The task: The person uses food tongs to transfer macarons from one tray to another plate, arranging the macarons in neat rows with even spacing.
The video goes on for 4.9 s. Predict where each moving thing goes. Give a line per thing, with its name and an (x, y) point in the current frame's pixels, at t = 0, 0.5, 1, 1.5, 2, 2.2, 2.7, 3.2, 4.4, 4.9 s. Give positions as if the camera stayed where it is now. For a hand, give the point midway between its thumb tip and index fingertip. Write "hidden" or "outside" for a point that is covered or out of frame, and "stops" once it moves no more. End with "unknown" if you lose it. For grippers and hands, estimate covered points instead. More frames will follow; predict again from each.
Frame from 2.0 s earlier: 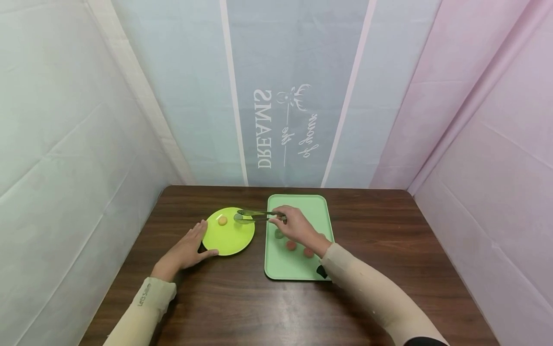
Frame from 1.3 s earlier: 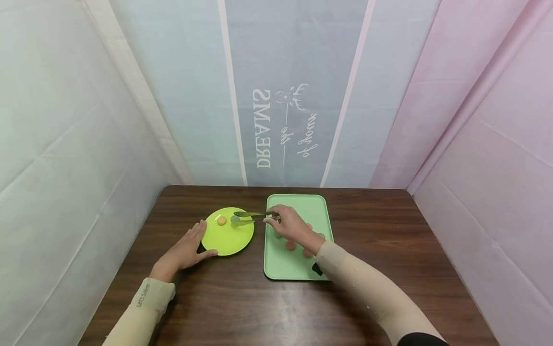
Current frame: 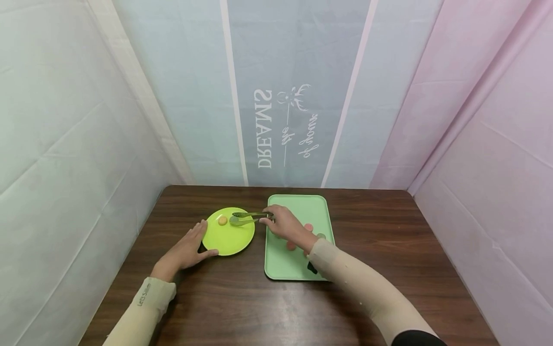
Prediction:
metal food tongs: (253, 217) (253, 217) (254, 216) (264, 210) (277, 206) (283, 205) (294, 207) (300, 211) (303, 215) (303, 215)
right hand: (264, 218) (264, 217) (264, 216) (276, 212) (290, 209) (296, 209) (306, 212) (313, 216) stops

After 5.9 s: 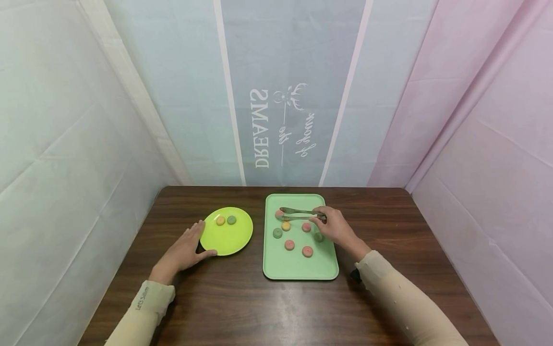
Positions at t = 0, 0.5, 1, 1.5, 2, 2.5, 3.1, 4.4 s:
metal food tongs: (301, 214) (299, 214) (298, 213) (294, 213) (289, 213) (284, 213) (277, 214) (269, 217)
pink macaron: (279, 213) (278, 212) (276, 212) (272, 211) (267, 211) (262, 212) (254, 213) (246, 220)
right hand: (314, 218) (313, 218) (311, 218) (308, 216) (303, 216) (299, 217) (291, 217) (279, 220)

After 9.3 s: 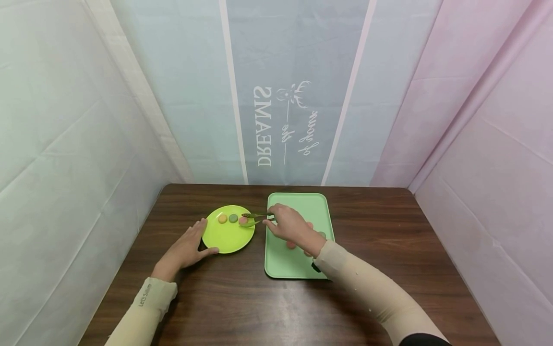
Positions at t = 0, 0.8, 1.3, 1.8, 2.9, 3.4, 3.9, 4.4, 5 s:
metal food tongs: (261, 218) (261, 217) (267, 216) (280, 215) (310, 220) (312, 225) stops
right hand: (268, 221) (268, 221) (276, 220) (291, 219) (322, 226) (325, 231) stops

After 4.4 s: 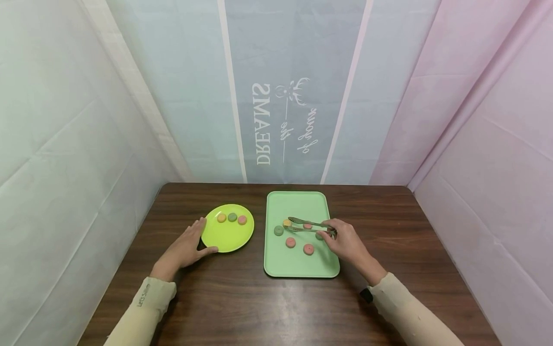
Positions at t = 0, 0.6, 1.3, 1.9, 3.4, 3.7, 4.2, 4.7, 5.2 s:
metal food tongs: (310, 226) (310, 224) (309, 221) (301, 220) (279, 220) (276, 218) (270, 218) (263, 219) (255, 223)
yellow macaron: (287, 223) (286, 220) (286, 217) (277, 216) (255, 217) (251, 216) (245, 216) (238, 217) (231, 222)
right hand: (324, 232) (323, 230) (322, 227) (313, 225) (293, 224) (288, 223) (282, 222) (275, 224) (267, 227)

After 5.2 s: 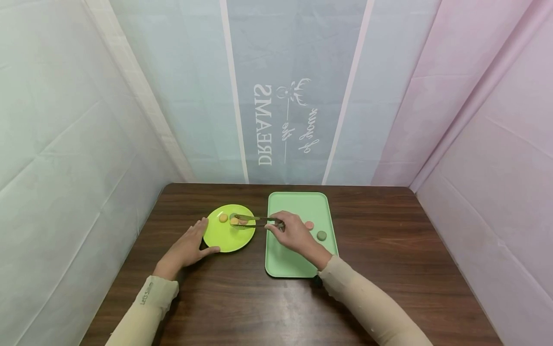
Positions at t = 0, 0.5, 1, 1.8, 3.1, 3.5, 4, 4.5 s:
metal food tongs: (257, 222) (252, 223) (248, 223) (241, 225) (237, 225) (237, 225) (238, 224) (250, 223)
yellow macaron: (234, 221) (230, 223) (225, 223) (221, 225) (217, 226) stops
right hand: (269, 225) (263, 227) (259, 226) (252, 228) (245, 228) (245, 227) (248, 228) (261, 226)

